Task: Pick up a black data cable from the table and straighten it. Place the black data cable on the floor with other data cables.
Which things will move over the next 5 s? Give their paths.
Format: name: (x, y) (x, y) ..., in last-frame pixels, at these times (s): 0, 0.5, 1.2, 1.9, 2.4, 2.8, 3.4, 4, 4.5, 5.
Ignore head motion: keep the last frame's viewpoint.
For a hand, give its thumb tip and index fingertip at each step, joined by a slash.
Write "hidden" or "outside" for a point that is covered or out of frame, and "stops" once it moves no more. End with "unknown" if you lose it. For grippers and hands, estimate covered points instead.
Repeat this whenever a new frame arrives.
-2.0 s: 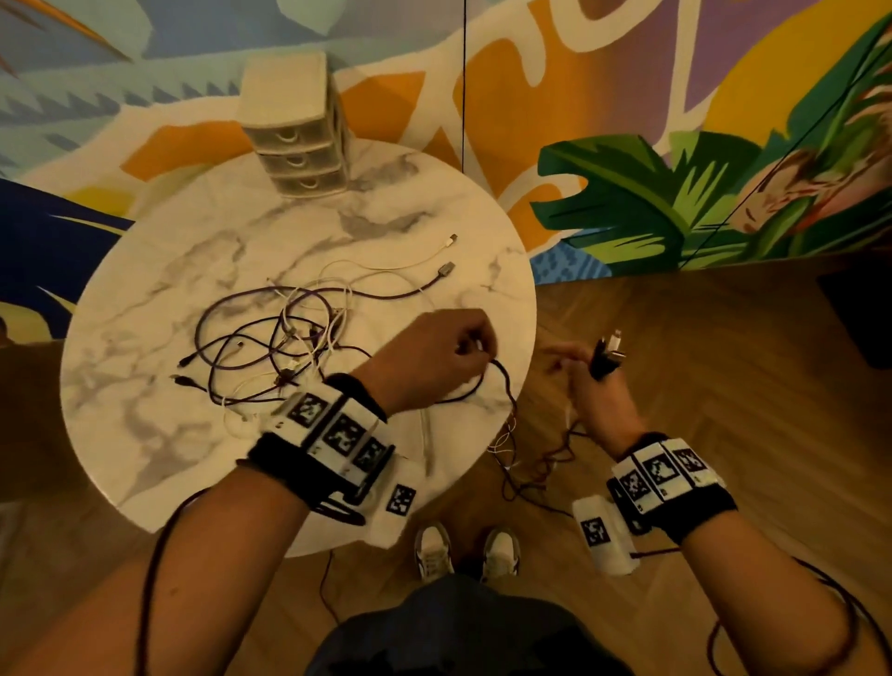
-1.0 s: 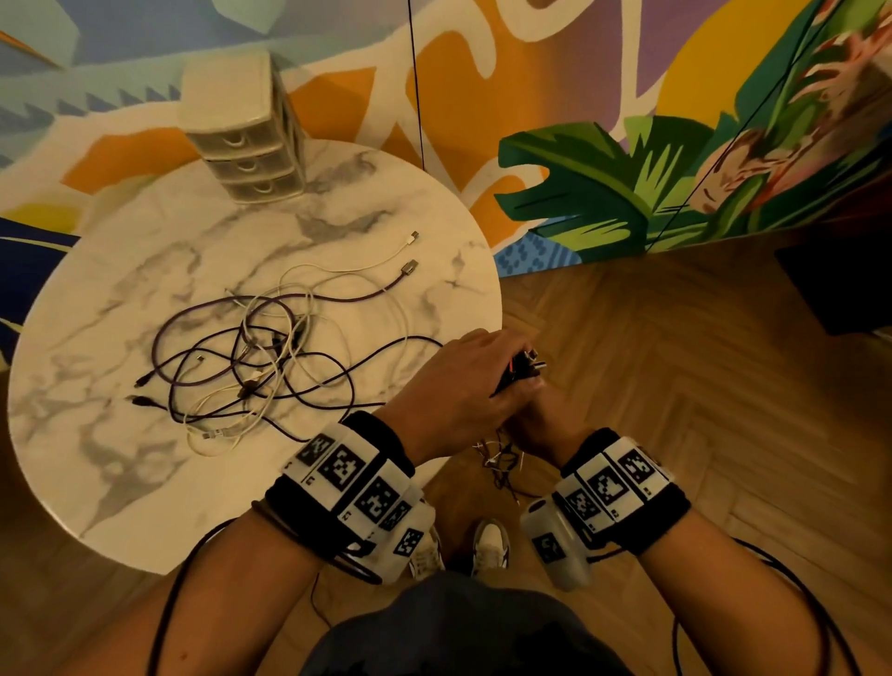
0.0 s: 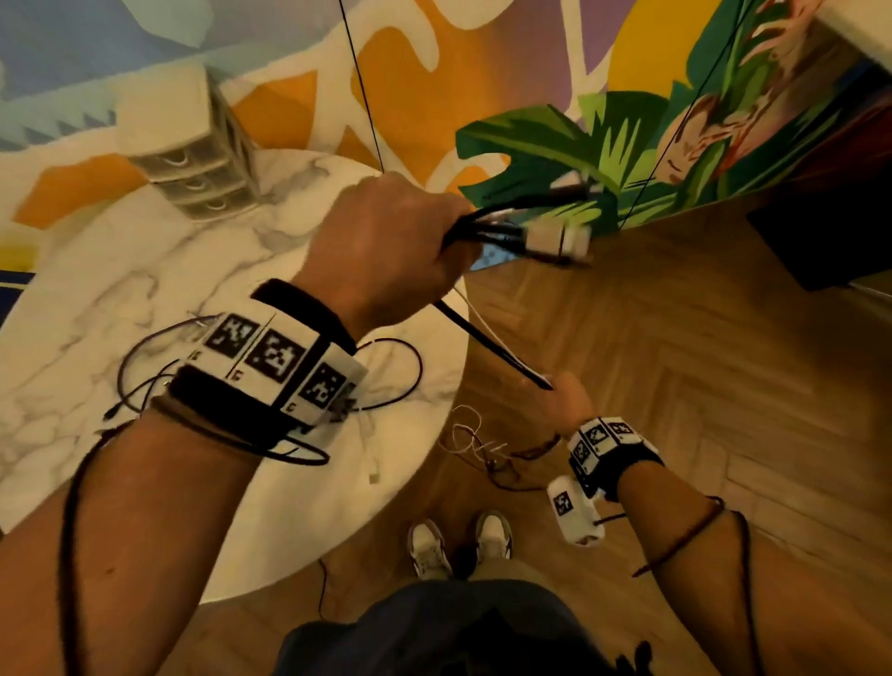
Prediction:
bundle of black and white data cables: (467, 321) (541, 309) (504, 207) (492, 205) (554, 259) (559, 263) (567, 307) (508, 395) (498, 408) (486, 405)
left hand: (476, 218)/(446, 251) (574, 299)/(552, 321) (535, 174)/(524, 156) (505, 193)/(506, 170) (563, 258)/(570, 247) (533, 189)/(532, 226) (567, 318)/(585, 313) (557, 283)/(525, 276) (515, 306)/(498, 308) (360, 463)/(379, 444)
right hand: (521, 383)/(529, 405) (515, 324)/(512, 334) (557, 389)/(560, 411) (599, 268)/(587, 281) (511, 333)/(518, 288) (572, 322)/(570, 348) (528, 283)/(507, 287) (482, 320)/(481, 323) (470, 336)/(463, 359) (463, 357)/(465, 398)

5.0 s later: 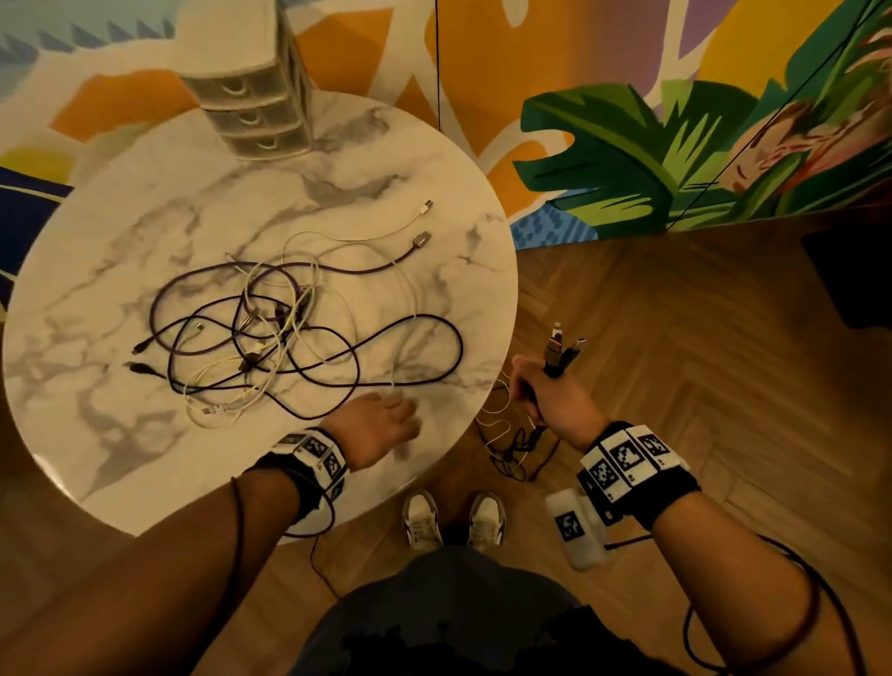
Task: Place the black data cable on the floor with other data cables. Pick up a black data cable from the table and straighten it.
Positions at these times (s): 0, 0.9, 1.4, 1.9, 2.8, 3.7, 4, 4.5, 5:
bundle of black and white data cables: (535, 407) (492, 413) (480, 413) (480, 398) (532, 358) (500, 376) (498, 368) (576, 344) (638, 369)
white data cable: (411, 304) (401, 306) (395, 297) (405, 302) (443, 330) (339, 287) (425, 343) (432, 281) (554, 397)
left hand: (388, 440)/(409, 423) (454, 381)/(455, 382) (464, 365)/(463, 366) (479, 341)/(478, 342) (366, 321)/(363, 353) (406, 308)/(396, 316) (408, 355)/(402, 365) (287, 240)/(304, 242) (479, 498)/(461, 481)
right hand: (517, 353)/(514, 396) (461, 370)/(451, 400) (449, 379)/(450, 409) (456, 361)/(448, 383) (551, 273)/(538, 343) (490, 295)/(444, 323) (487, 293)/(441, 315) (625, 258)/(559, 287) (691, 272)/(631, 311)

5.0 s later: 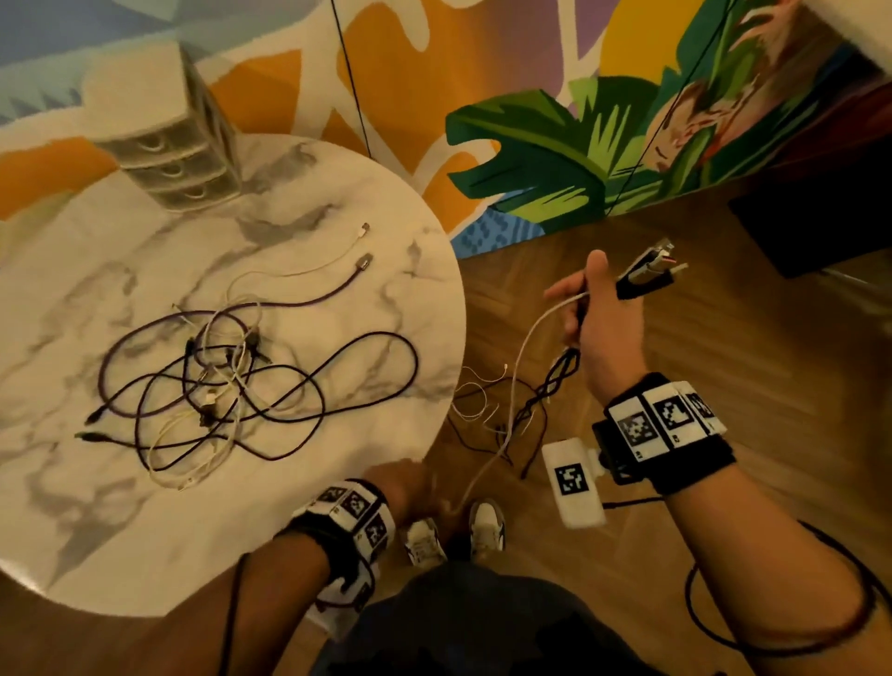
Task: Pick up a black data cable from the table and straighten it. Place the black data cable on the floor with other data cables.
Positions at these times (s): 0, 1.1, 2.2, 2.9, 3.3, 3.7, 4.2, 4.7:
bundle of black and white data cables: (571, 348) (596, 308) (578, 284) (562, 351) (541, 364) (523, 376) (503, 390) (460, 390)
left hand: (457, 503)/(439, 490) (624, 250)/(638, 275) (711, 183)/(694, 239) (573, 357)/(585, 336) (602, 304)/(571, 277) (536, 331)/(527, 335) (370, 419)/(369, 392) (424, 418)/(419, 408)
right hand: (600, 252)/(554, 296) (607, 246)/(570, 250) (582, 400)/(587, 397) (542, 299)/(502, 319) unknown

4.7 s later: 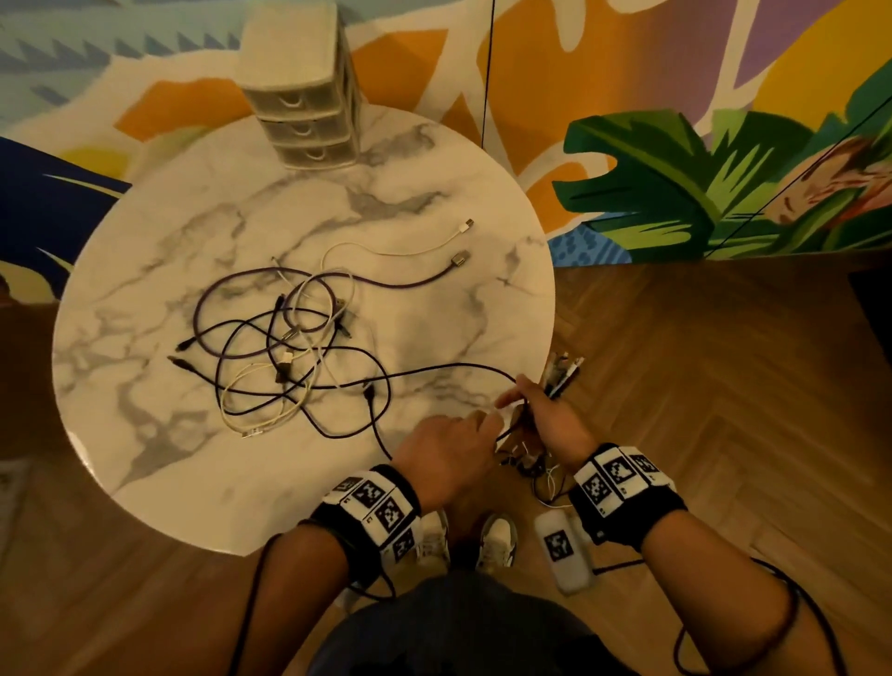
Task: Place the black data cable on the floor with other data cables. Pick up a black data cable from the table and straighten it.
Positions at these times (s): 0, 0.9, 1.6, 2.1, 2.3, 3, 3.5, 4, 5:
bundle of black and white data cables: (537, 418) (532, 391) (544, 417) (554, 412) (566, 380) (581, 405) (621, 408) (501, 406) (652, 446)
black data cable: (418, 369) (354, 358) (366, 370) (399, 390) (433, 375) (393, 368) (474, 349) (457, 411) (637, 377)
left hand: (495, 438)/(491, 425) (495, 376)/(465, 376) (525, 334)/(535, 332) (574, 347)/(577, 298) (534, 412)/(548, 371) (538, 326)/(515, 329) (368, 358)/(365, 371) (446, 416)/(446, 413) (614, 376)/(611, 411)
right hand: (515, 375)/(498, 413) (500, 346)/(500, 384) (523, 384)/(499, 401) (530, 345)/(512, 382) (572, 315)/(548, 364) (556, 333)/(552, 376) (662, 320)/(605, 319) (465, 377)/(445, 411) (693, 365)/(623, 384)

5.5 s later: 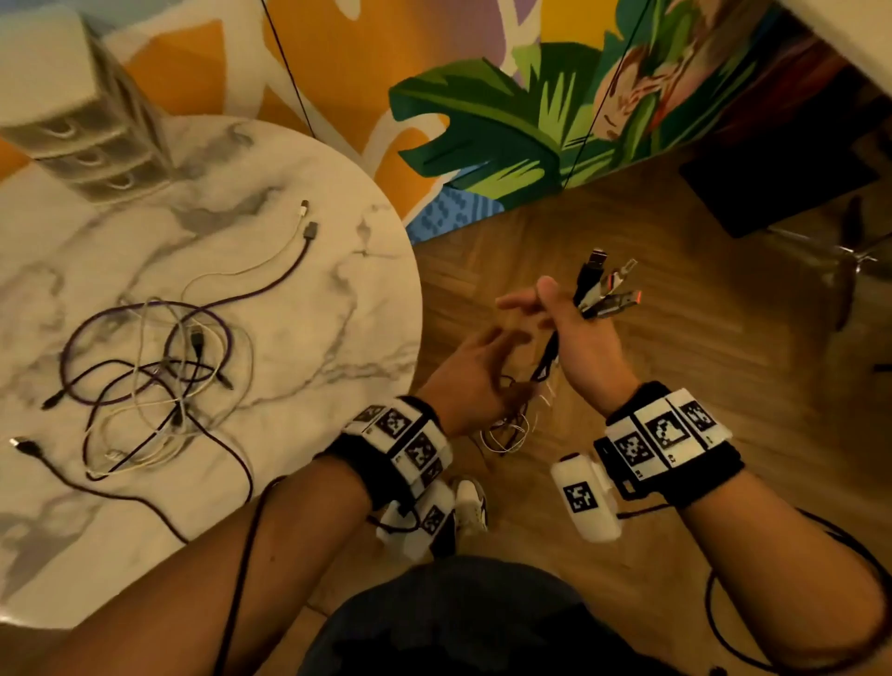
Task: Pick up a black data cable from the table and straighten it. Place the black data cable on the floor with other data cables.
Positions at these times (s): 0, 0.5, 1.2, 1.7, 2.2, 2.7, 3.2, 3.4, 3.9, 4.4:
bundle of black and white data cables: (549, 351) (506, 300) (518, 260) (542, 236) (496, 145) (448, 119) (461, 89) (483, 163) (482, 208) (499, 260)
left hand: (541, 381)/(534, 329) (535, 242)/(516, 281) (525, 188)/(490, 218) (581, 214)/(547, 251) (534, 88)/(521, 116) (472, 49)/(455, 61) (488, 46)/(478, 56) (510, 135)/(503, 135) (442, 101)/(444, 142) (499, 268)/(514, 272)
right hand: (551, 277)/(508, 303) (479, 318)/(471, 323) (528, 332)/(540, 351) (507, 269)/(521, 281) (515, 345)/(526, 367) (524, 318)/(528, 336) (496, 333)/(511, 308) (450, 272)/(455, 214) (527, 274)/(525, 283) (460, 224)/(442, 248)

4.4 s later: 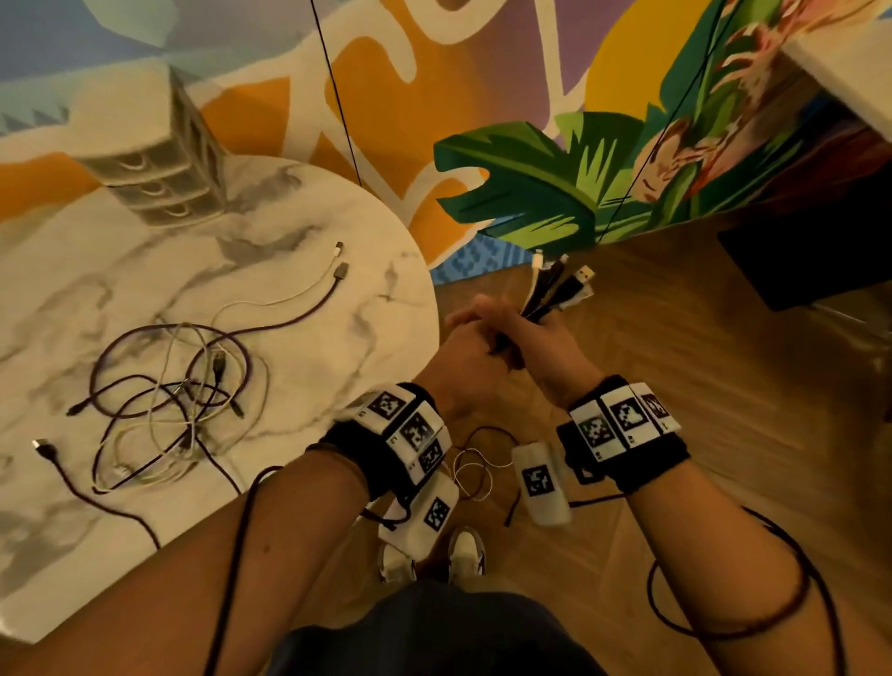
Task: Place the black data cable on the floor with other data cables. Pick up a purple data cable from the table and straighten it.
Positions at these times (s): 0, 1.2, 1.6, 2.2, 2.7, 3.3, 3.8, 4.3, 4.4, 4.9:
bundle of black and white data cables: (513, 334) hidden (439, 372) (426, 373) (401, 374) (379, 386) (399, 387) (393, 364) (390, 365) (379, 374)
purple data cable: (181, 325) (181, 325) (169, 318) (209, 320) (197, 318) (176, 333) (205, 347) (233, 364) (228, 357) (212, 445)
left hand: (513, 341)/(528, 347) (462, 324)/(451, 328) (310, 320)/(302, 301) (356, 377)/(350, 373) (354, 331)/(359, 330) (355, 334)/(358, 333) (364, 419)/(366, 408) (223, 366)/(227, 372) (240, 362)/(235, 386) (329, 396)/(329, 396)

